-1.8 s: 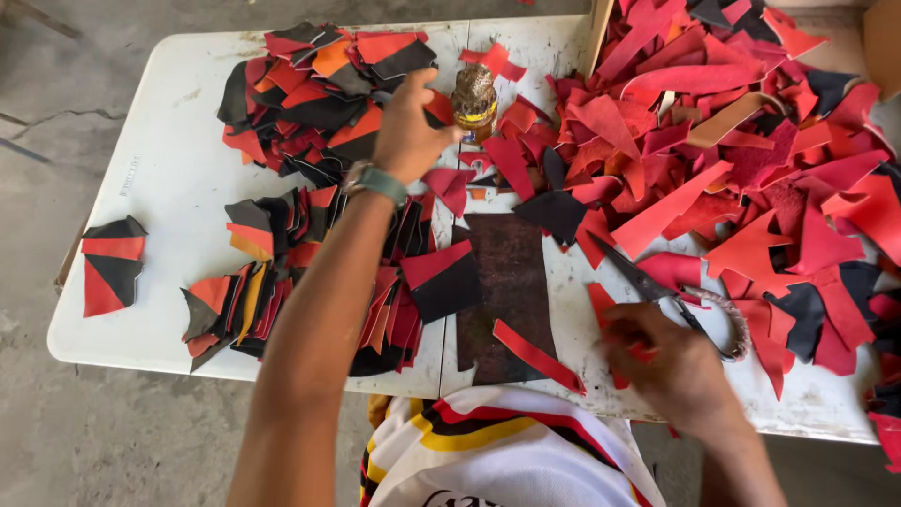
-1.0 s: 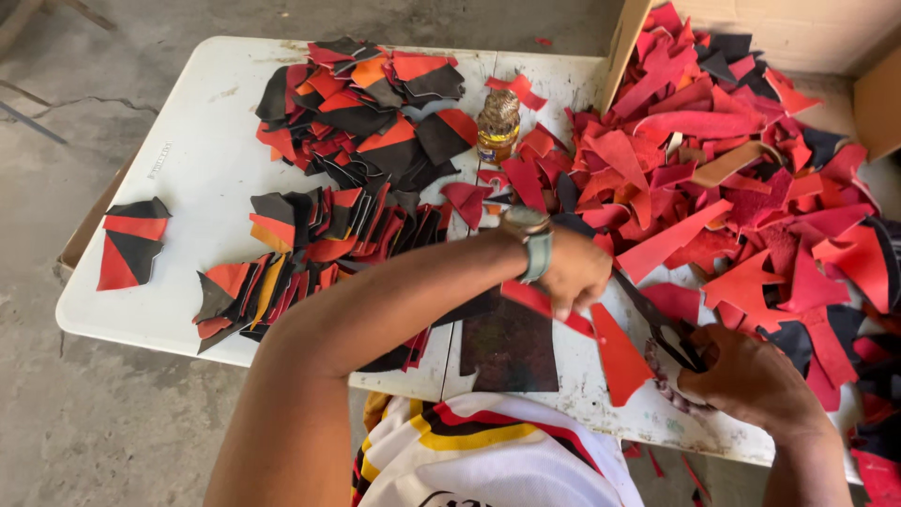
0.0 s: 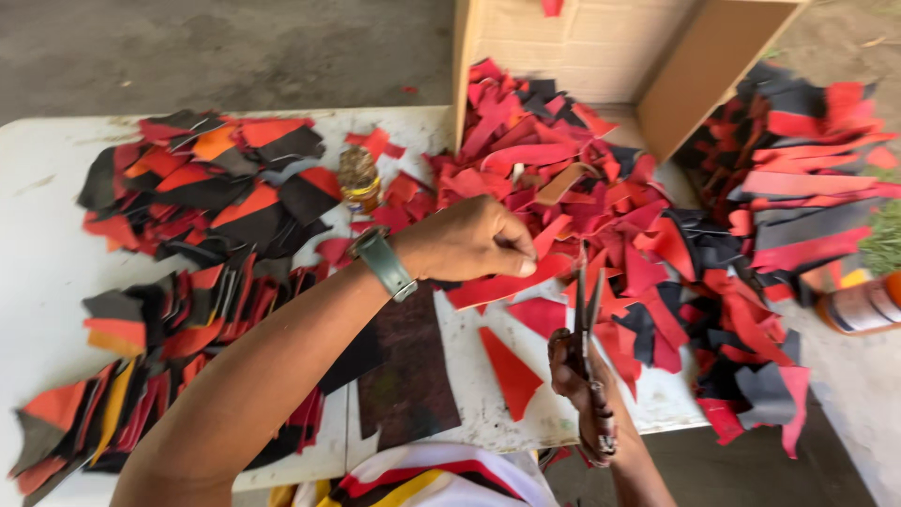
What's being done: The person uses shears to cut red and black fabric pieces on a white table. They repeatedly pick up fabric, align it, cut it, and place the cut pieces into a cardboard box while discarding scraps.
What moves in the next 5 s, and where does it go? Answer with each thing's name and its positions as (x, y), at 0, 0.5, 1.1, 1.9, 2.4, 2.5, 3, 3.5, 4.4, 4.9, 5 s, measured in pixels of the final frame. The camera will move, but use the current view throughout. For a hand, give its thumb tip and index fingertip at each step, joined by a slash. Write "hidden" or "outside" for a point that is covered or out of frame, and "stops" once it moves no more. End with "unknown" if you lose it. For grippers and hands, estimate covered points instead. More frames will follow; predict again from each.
narrow red strip: (507, 284) (518, 297) (477, 324) (434, 352) (434, 352) (434, 352) (434, 352) (439, 343) (499, 298) (453, 331) (454, 332)
crimson and black four-sided patch: (349, 358) (349, 358) (349, 358) (349, 358) (349, 358) (347, 350) (365, 353) (389, 367) (392, 359) stops
left hand: (524, 273)/(523, 266) (540, 288)/(538, 282) (449, 358)/(439, 364) (408, 368)/(410, 336) (330, 350)/(324, 321) (343, 345)/(338, 319) (373, 330)/(369, 316) (394, 343)/(393, 330) (400, 334)/(399, 322) (413, 378)/(413, 354) (415, 376)/(414, 351)
right hand: (551, 371)/(560, 369) (548, 365)/(566, 366) (582, 367)/(604, 354) (552, 288)/(549, 283) (665, 319)/(658, 319) (592, 334)/(588, 338) (490, 374)/(492, 400) (461, 365)/(470, 354) (530, 336)/(524, 321) (477, 363)/(477, 351) (479, 364)/(479, 352)

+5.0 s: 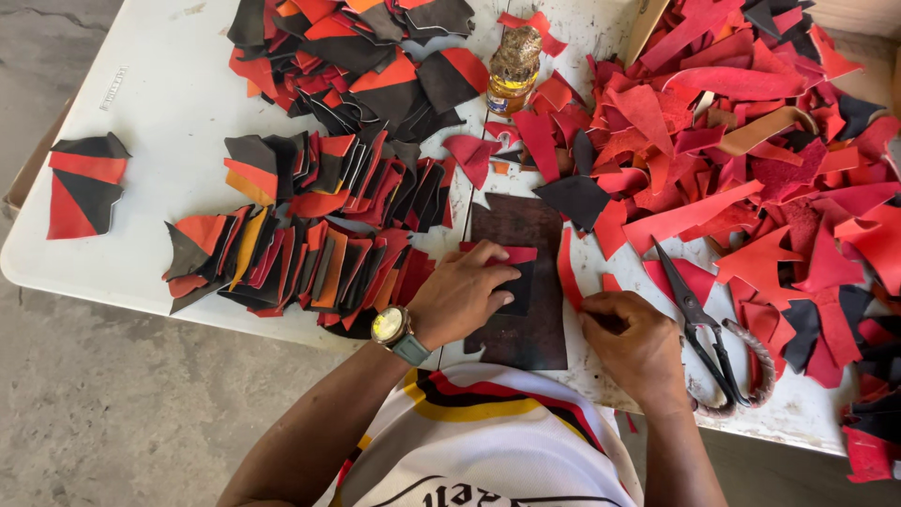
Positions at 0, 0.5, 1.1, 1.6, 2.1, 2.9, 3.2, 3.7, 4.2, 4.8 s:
narrow red strip: (567, 270) (559, 273) (553, 270) (605, 263) (628, 296) (665, 250) (615, 256) (608, 248) (608, 245) (596, 281)
crimson and black four-sided patch: (503, 277) (506, 279) (501, 281) (499, 231) (598, 305) (564, 201) (548, 209) (554, 217) (559, 221) (566, 298)
left hand: (511, 302)/(516, 277) (506, 310)/(516, 272) (487, 279)/(491, 229) (489, 244)/(478, 202) (575, 364)/(608, 320) (537, 245)/(545, 225) (555, 263)/(547, 233) (558, 274)/(552, 232) (562, 276)/(559, 241) (468, 254)/(556, 231)
right hand: (587, 311)/(589, 299) (598, 305)/(608, 291) (550, 289)/(572, 267) (593, 274)/(593, 265) (641, 292)/(626, 274) (666, 262)/(654, 241) (591, 290)/(605, 242) (584, 285)/(605, 239) (583, 284)/(597, 237) (585, 326)/(587, 264)

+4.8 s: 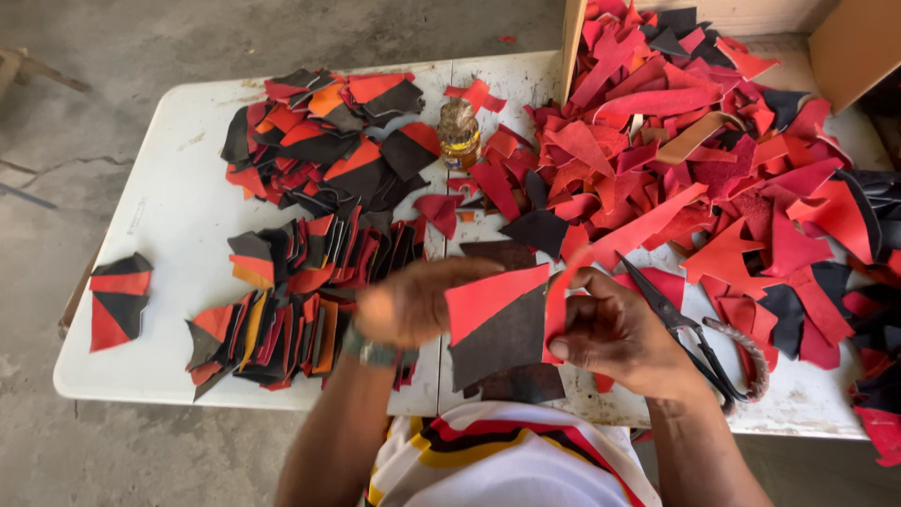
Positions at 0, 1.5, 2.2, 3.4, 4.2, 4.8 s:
narrow red strip: (558, 303) (551, 290) (552, 300) (568, 286) (565, 323) (516, 284)
crimson and black four-sided patch: (497, 324) (506, 305) (514, 299) (523, 295) (530, 322) (488, 304)
left hand: (419, 301)/(505, 265) (522, 314)/(524, 271) (531, 301)/(544, 250) (548, 267)/(546, 264) (541, 284)/(546, 282) (498, 326)/(503, 300)
right hand: (555, 346)/(548, 289) (549, 323)/(554, 296) (547, 320)/(549, 312) (575, 272)/(572, 262) (563, 291)/(565, 287) (501, 333)/(510, 287)

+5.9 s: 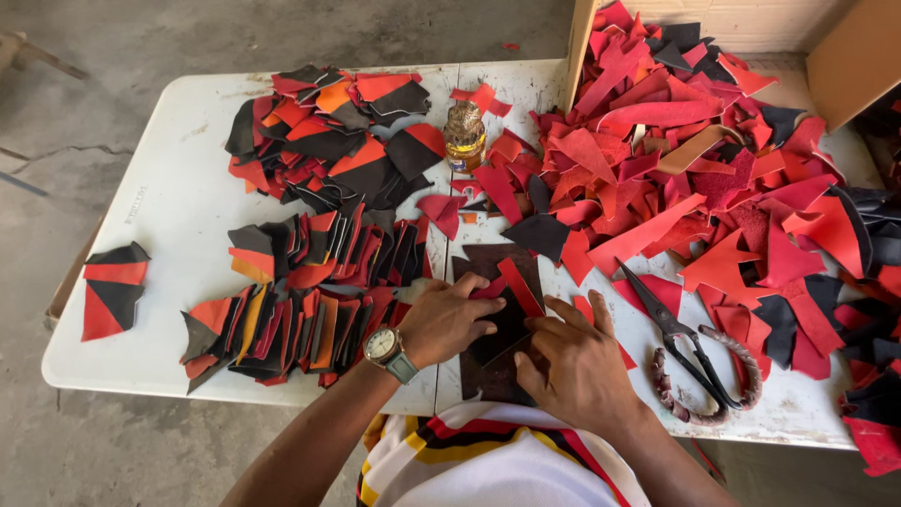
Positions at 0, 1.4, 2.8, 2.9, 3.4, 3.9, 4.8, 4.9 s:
narrow red strip: (521, 289) (521, 289) (519, 324) (520, 319) (533, 307) (532, 311) (527, 316) (527, 316)
crimson and black four-sided patch: (493, 310) (493, 310) (478, 328) (478, 322) stops
left hand: (492, 332)/(500, 305) (491, 333)/(501, 309) (484, 310)/(486, 292) (488, 302)/(485, 287) (497, 298)/(494, 282) (495, 300)/(492, 285) (504, 303)/(497, 280) (517, 314)/(508, 289)
right hand: (520, 356)/(527, 327) (522, 364)/(523, 313) (573, 327)/(584, 320) (585, 330)/(592, 323) (702, 348)/(710, 370) (693, 345)/(701, 355) (622, 412)/(628, 397) (618, 415)/(623, 395)

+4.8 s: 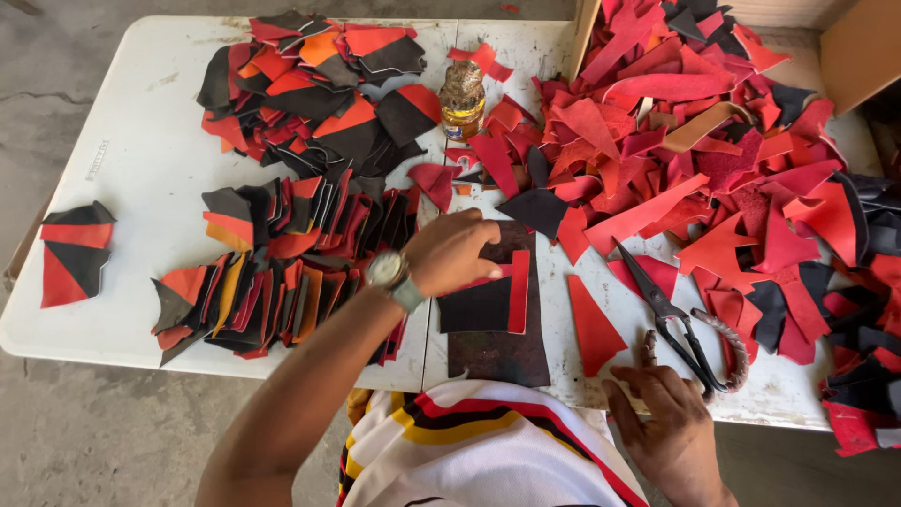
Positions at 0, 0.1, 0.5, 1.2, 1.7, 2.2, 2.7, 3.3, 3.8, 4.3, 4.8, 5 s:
long wide red strip: hidden hidden outside outside outside outside (822, 284) (721, 288) (729, 285) (739, 280) stops
tapered red scrap: (593, 125) (593, 125) (593, 125) (593, 125) (593, 125) (593, 125) (593, 125) (593, 125) (593, 125) (603, 148) (544, 311) (544, 309)
left hand: (496, 279)/(490, 255) (509, 290)/(501, 264) (513, 338)/(515, 304) (509, 338)/(512, 303) (507, 330)/(510, 305) (507, 335)/(510, 304) (505, 333)/(508, 301) (507, 335)/(512, 302) (507, 337)/(511, 303) (512, 333)/(514, 302) (509, 335)/(519, 305) (508, 337)/(526, 311)
right hand: (610, 391)/(617, 376) (606, 394)/(612, 374) (558, 418)/(558, 405) (615, 391)/(619, 361) (568, 389)/(569, 373) (786, 318)/(820, 298) (838, 296)/(835, 281) (773, 322)/(766, 302) (699, 227)/(718, 209) (641, 175)/(630, 161) (548, 285)/(542, 258) (545, 282)/(540, 254)

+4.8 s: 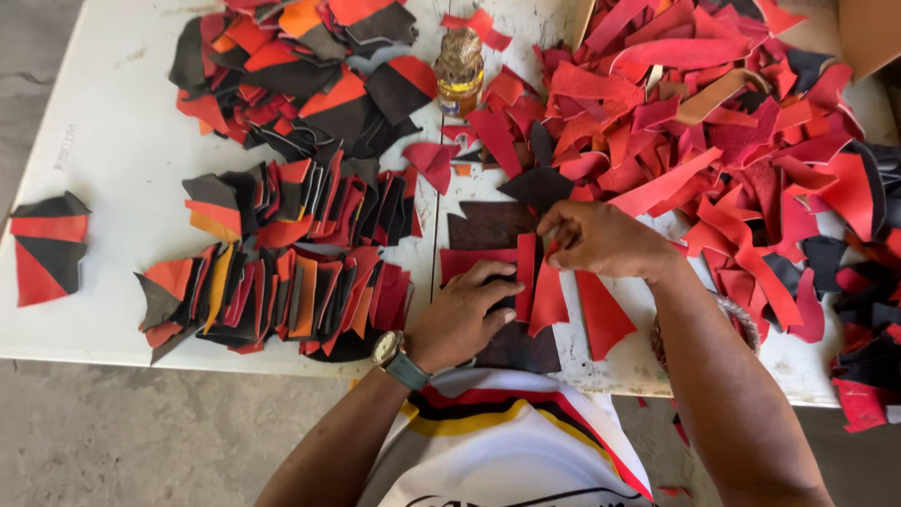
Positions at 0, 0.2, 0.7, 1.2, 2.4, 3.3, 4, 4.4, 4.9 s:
narrow red strip: (525, 277) (525, 277) (525, 277) (525, 277) (525, 277) (522, 226) (455, 285) stops
crimson and black four-sided patch: (479, 279) (479, 279) (479, 279) (479, 279) (479, 279) (546, 254) (502, 272) stops
tapered red scrap: (548, 293) (547, 291) (564, 287) (781, 219) (753, 177) stops
small black scrap: (541, 145) (541, 145) (541, 145) (541, 145) (584, 125) (529, 120) stops
left hand: (512, 319)/(521, 288) (511, 320)/(529, 293) (510, 301)/(522, 258) (514, 198)/(512, 173) (577, 118)/(564, 104) (504, 238)/(501, 224) (457, 270)/(448, 255) (458, 276)/(446, 246) (459, 278)/(446, 243)
right hand: (551, 266)/(544, 238) (547, 263)/(542, 233) (571, 255)/(559, 226) (812, 181)/(828, 157) (596, 142)/(585, 129) (699, 292)/(709, 263) (669, 322)/(679, 291) (696, 322)/(707, 292) (723, 334)/(735, 304)

